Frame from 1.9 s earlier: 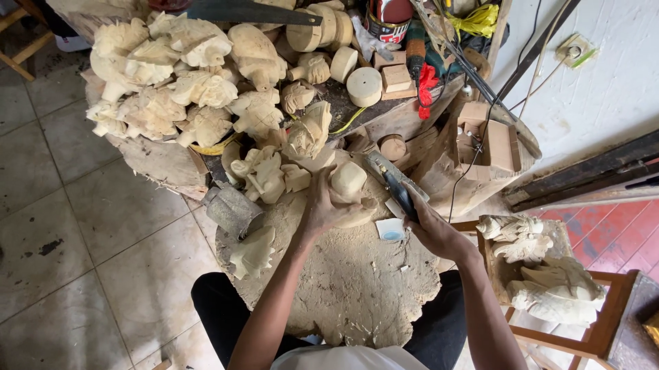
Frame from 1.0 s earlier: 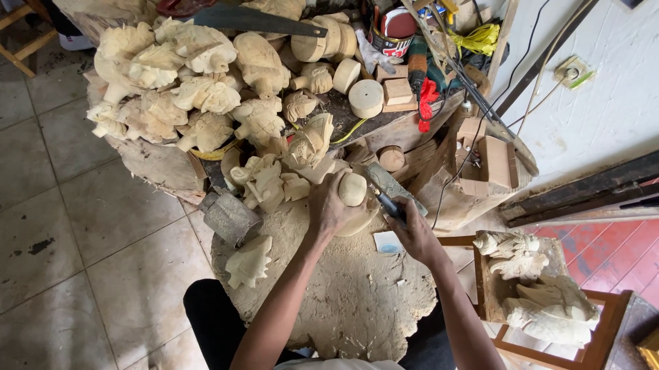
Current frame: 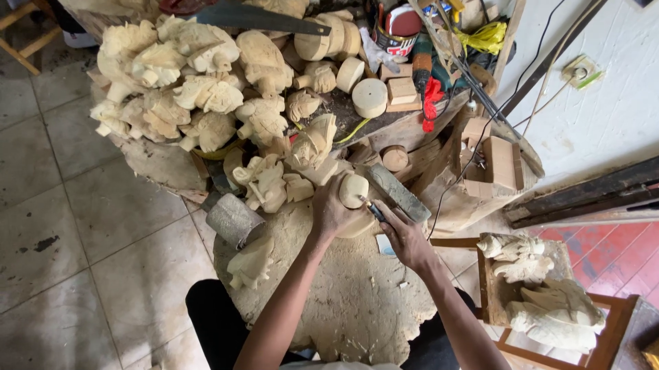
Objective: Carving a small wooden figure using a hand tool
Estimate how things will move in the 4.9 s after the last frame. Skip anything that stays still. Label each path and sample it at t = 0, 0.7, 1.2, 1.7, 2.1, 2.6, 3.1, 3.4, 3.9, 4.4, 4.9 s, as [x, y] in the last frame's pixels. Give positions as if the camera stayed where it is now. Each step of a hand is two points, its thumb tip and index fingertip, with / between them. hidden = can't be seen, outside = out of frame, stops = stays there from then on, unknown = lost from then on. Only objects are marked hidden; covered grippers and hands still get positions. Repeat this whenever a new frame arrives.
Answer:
corded rotary carving tool: [379, 215] [378, 216] [377, 220] [385, 207] [384, 207] [383, 207] [385, 200] [381, 207] [375, 220] [392, 211] [382, 218]
right hand: [379, 222]/[371, 199] [382, 225]/[375, 202] [381, 228]/[373, 210] [384, 217]/[377, 195] [386, 218]/[378, 197] [383, 220]/[375, 195] [384, 208]/[378, 186] [386, 221]/[378, 199] [380, 231]/[372, 208] [394, 221]/[388, 197] [385, 230]/[379, 210]

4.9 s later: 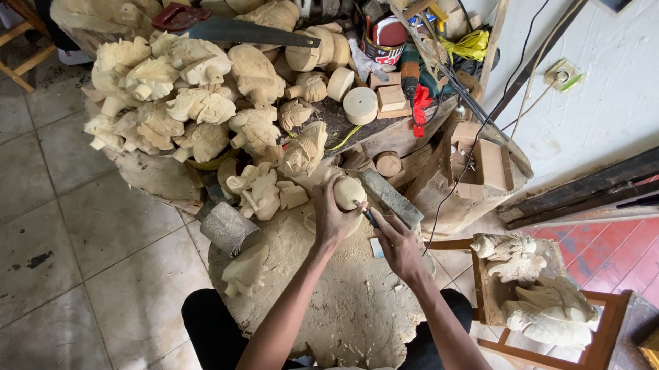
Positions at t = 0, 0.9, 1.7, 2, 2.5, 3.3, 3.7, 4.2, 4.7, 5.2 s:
corded rotary carving tool: [374, 221] [373, 215] [375, 219] [375, 217] [375, 216] [380, 217] [382, 213] [383, 204] [379, 201] [379, 198]
left hand: [367, 207]/[339, 173] [360, 209]/[337, 172] [357, 212]/[346, 178] [359, 214]/[344, 180] [360, 208]/[341, 181] [364, 212]/[350, 167] [367, 212]/[353, 169] [367, 212]/[347, 168] [368, 210]/[346, 167] [367, 210]/[341, 172]
right hand: [377, 232]/[371, 213] [373, 224]/[369, 202] [375, 229]/[373, 207] [377, 229]/[375, 207] [379, 227]/[376, 207] [384, 227]/[377, 209] [385, 222]/[377, 206] [390, 214]/[382, 203] [383, 213]/[379, 205] [380, 204]/[370, 193]

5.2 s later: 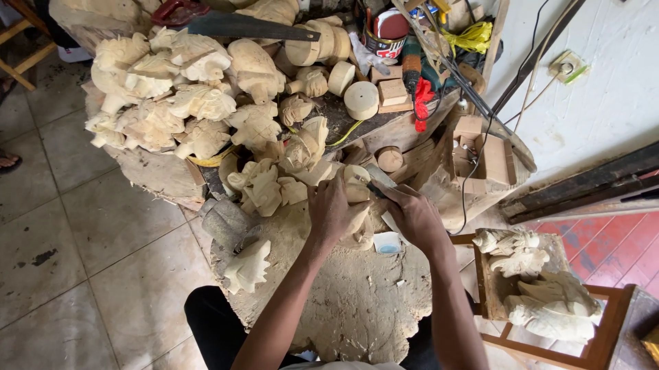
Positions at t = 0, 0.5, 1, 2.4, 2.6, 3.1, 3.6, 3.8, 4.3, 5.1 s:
left hand: [369, 206]/[342, 168] [369, 204]/[341, 167] [367, 205]/[341, 169] [364, 206]/[340, 169] [365, 206]/[339, 169] [362, 206]/[336, 170] [358, 208]/[332, 170] stops

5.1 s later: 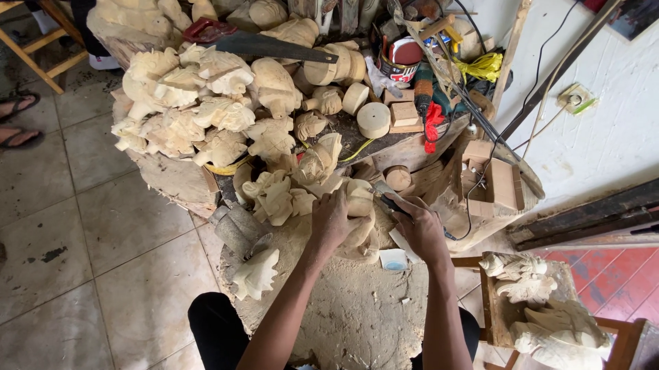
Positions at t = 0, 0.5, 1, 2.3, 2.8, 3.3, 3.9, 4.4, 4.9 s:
corded rotary carving tool: [393, 206] [391, 210] [385, 214] [386, 213] [387, 212] [392, 215] [393, 220] [396, 212] [397, 216]
left hand: [367, 222]/[345, 185] [365, 226]/[345, 185] [364, 223]/[341, 184] [374, 220]/[346, 193] [376, 219]/[347, 192] [376, 220]/[347, 193] [382, 220]/[351, 195] [376, 212]/[347, 181] [373, 224]/[361, 182]
right hand: [391, 213]/[386, 197] [390, 215]/[386, 197] [383, 218]/[378, 201] [385, 220]/[380, 204] [385, 218]/[378, 203] [390, 221]/[382, 209] [390, 226]/[384, 211] [397, 219]/[390, 201] [398, 225]/[392, 207]

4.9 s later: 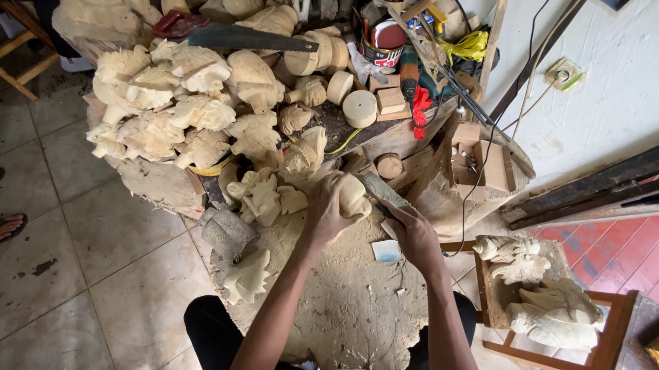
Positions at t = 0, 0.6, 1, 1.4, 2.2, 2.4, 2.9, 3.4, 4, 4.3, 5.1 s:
corded rotary carving tool: [386, 211] [378, 219] [375, 221] [374, 222] [382, 214] [378, 215] [378, 217] [374, 217] [378, 214] stops
right hand: [387, 220]/[380, 202] [381, 229]/[371, 211] [379, 228]/[368, 211] [374, 230]/[365, 214] [385, 221]/[377, 207] [380, 221]/[370, 206] [380, 224]/[374, 207] [376, 223]/[371, 207] [379, 220]/[370, 204] [379, 218]/[371, 201] [382, 217]/[376, 197]

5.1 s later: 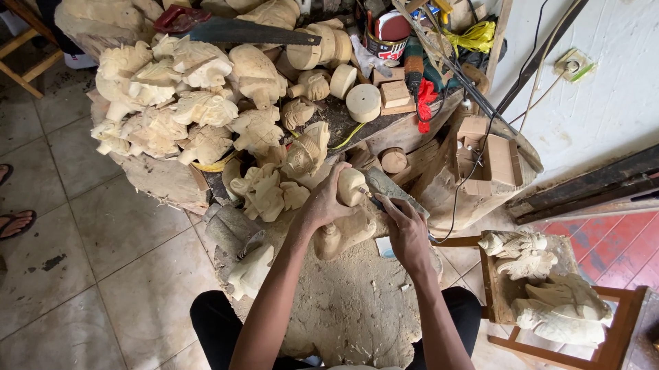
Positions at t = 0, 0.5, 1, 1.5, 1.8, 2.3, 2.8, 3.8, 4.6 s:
corded rotary carving tool: [382, 207] [386, 206] [378, 210] [375, 210] [373, 210] [368, 213] [379, 216] [375, 217] [373, 226]
left hand: [361, 211]/[351, 165] [359, 209]/[348, 164] [361, 209]/[349, 164] [360, 208]/[348, 163] [356, 210]/[348, 161] [356, 212]/[350, 160] [357, 185]/[354, 167] [355, 189]/[343, 169] [358, 204]/[349, 182]
right hand: [386, 214]/[380, 194] [389, 217]/[386, 198] [378, 217]/[375, 195] [378, 219]/[374, 198] [374, 217]/[370, 200] [371, 218]/[365, 201] [381, 224]/[376, 205] [374, 223]/[367, 208] [375, 231]/[369, 221]

